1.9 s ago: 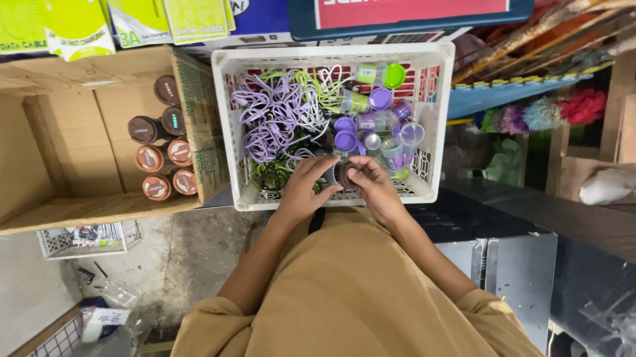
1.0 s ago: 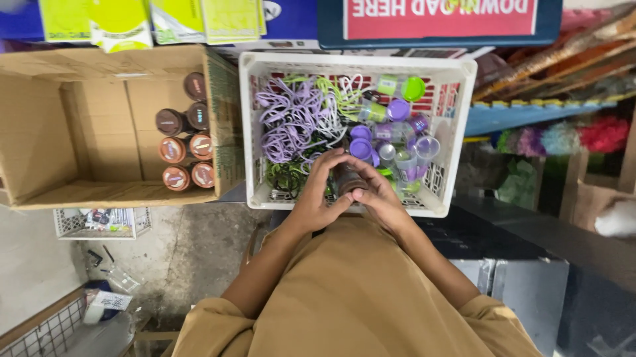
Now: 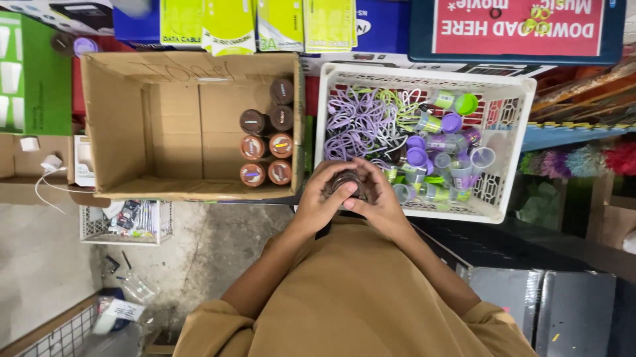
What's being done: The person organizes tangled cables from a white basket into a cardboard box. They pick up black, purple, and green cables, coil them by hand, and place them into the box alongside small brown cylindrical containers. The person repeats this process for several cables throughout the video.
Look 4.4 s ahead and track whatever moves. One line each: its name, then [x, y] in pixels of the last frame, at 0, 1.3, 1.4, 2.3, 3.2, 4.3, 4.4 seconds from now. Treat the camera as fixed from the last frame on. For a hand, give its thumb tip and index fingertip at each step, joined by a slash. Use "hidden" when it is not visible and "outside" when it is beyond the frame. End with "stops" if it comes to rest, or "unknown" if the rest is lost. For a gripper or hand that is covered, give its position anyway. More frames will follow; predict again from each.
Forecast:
small jar with dark brown lid: [347, 185] [241, 93] [251, 96] [270, 104] [264, 100] [283, 94] [283, 94]
left hand: [353, 186]/[354, 168] [225, 81]/[230, 82] [238, 81]/[244, 85] [265, 90]/[270, 94] [265, 92]/[264, 86] [389, 179]/[386, 157] [397, 191]/[396, 162]
right hand: [346, 203]/[355, 160] [282, 184]/[293, 152] [281, 186]/[287, 158] [285, 187]/[289, 169] [304, 196]/[306, 179] [390, 194]/[397, 172] [397, 194]/[400, 174]

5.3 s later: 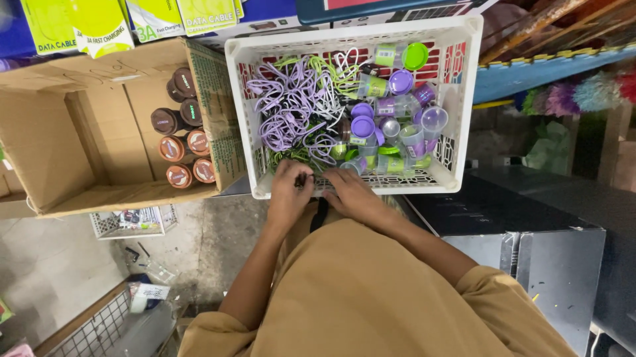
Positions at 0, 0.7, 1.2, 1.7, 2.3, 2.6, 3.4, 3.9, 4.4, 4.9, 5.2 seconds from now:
dark brown USB cable: [299, 177] [263, 180] [263, 180] [263, 180] [263, 180] [263, 180] [263, 180] [282, 171] [271, 184] [140, 209] outside
light purple cable: [318, 151] [302, 178] [297, 194] [285, 186] [297, 172] [299, 169] [293, 132] [298, 141] [298, 141] hidden hidden
left hand: [311, 179]/[309, 172] [295, 179]/[294, 150] [301, 200]/[306, 176] [286, 193]/[270, 156] [300, 191]/[274, 158] [298, 193]/[290, 169] [281, 129]/[279, 93] [297, 168]/[285, 152] [274, 174]/[283, 171] [198, 172]/[201, 175] [6, 174]/[34, 178]
right hand: [325, 195]/[324, 173] [314, 188]/[305, 182] [300, 207]/[286, 187] [289, 227]/[283, 225] [319, 173]/[312, 172] [322, 170]/[315, 171] [301, 193]/[292, 182] [303, 194]/[301, 177] [294, 196]/[300, 180] [246, 201]/[247, 179] [258, 181]/[256, 176]

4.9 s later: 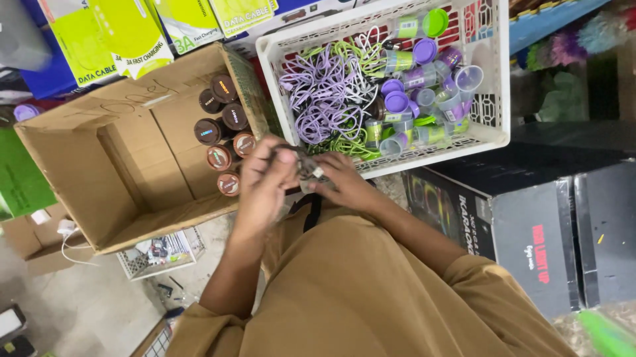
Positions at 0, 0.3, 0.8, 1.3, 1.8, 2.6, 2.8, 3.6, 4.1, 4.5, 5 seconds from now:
dark brown USB cable: [301, 165] [162, 202] [60, 224] [202, 224] [216, 201] [237, 195] [235, 199] [196, 234] [217, 237] [212, 233] [189, 242]
left hand: [286, 153]/[287, 157] [134, 174]/[151, 178] outside [173, 165]/[181, 161] [259, 185]/[257, 184] [263, 202]/[267, 196] [270, 208]/[271, 198] [246, 205]/[252, 176] [244, 198]/[255, 172] [258, 206]/[255, 175] [253, 195]/[262, 182]
right hand: [311, 187]/[309, 166] [317, 167]/[315, 162] [347, 153]/[349, 147] [329, 151]/[319, 139] [275, 180]/[282, 153] [308, 153]/[305, 152] [309, 153]/[297, 151] [265, 209]/[262, 173] [286, 196]/[286, 169] [278, 197]/[277, 171] [258, 213]/[245, 189]

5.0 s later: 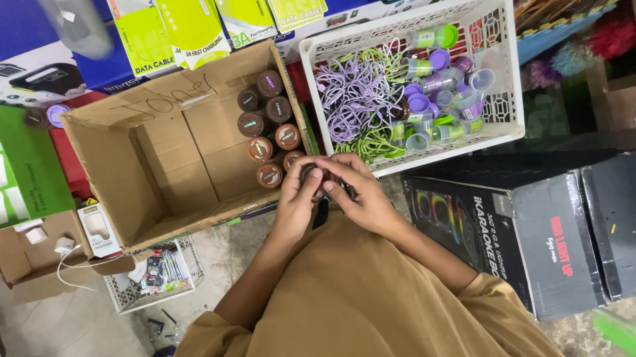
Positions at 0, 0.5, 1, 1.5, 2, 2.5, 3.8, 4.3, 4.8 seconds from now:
dark brown USB cable: [317, 180] [310, 191] [321, 179] [356, 172] [345, 191] [323, 190] [326, 165] [312, 163] [336, 179]
left hand: [317, 174]/[324, 162] [286, 173]/[303, 174] [299, 171]/[312, 179] [339, 187]/[333, 182] [333, 172]/[327, 167] [296, 172]/[309, 150] [340, 174]/[341, 172] [318, 158]/[314, 162] [365, 203]/[359, 195]
right hand: [327, 187]/[318, 162] [324, 184]/[319, 160] [346, 170]/[341, 161] [375, 154]/[376, 148] [378, 186]/[374, 180] [360, 188]/[357, 184] [328, 151]/[321, 128] [338, 166]/[335, 148] [331, 175]/[320, 168]

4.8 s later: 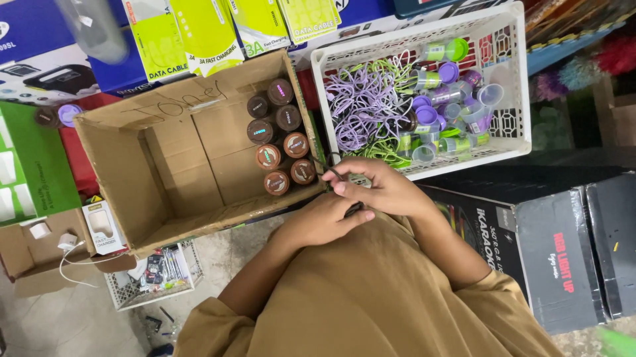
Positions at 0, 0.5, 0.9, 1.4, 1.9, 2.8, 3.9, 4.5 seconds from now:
dark brown USB cable: [342, 191] [315, 174] [294, 163] [271, 153] [281, 159] [326, 173] [336, 146] [366, 145]
left hand: [370, 217]/[365, 207] [328, 156]/[331, 156] [317, 155]/[300, 151] [294, 149]/[275, 137] [260, 129]/[273, 123] [337, 159]/[340, 162] [328, 139]/[334, 121] [353, 116]/[358, 116]
right hand: [338, 188]/[327, 180] [345, 181]/[336, 176] [335, 178]/[334, 170] [324, 165]/[318, 157] [316, 184]/[309, 173] [349, 140]/[340, 129] [357, 161]/[347, 147] [413, 135]/[405, 128]

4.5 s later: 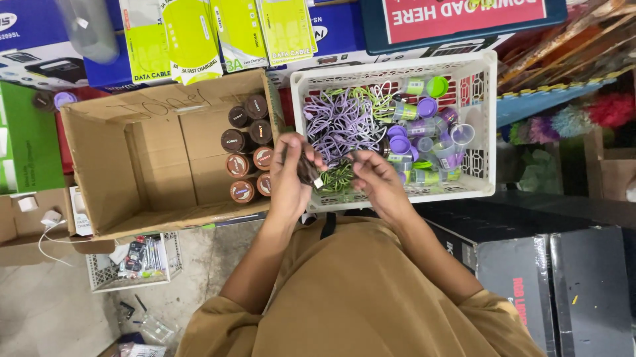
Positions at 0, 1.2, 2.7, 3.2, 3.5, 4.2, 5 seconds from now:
dark brown USB cable: [309, 170] [321, 177] [305, 200] [301, 203] [292, 211] [275, 220] [274, 207]
left hand: [294, 143]/[300, 143] [303, 158]/[326, 161] [309, 185]/[323, 183] [271, 179]/[319, 181] [286, 194]/[310, 184] [285, 236]/[284, 190] [285, 202]/[300, 175]
right hand: [358, 166]/[352, 158] [341, 155]/[340, 145] [310, 184]/[303, 175] [314, 189]/[308, 185] [307, 207]/[292, 193] [293, 216]/[279, 209] [289, 211]/[269, 195]

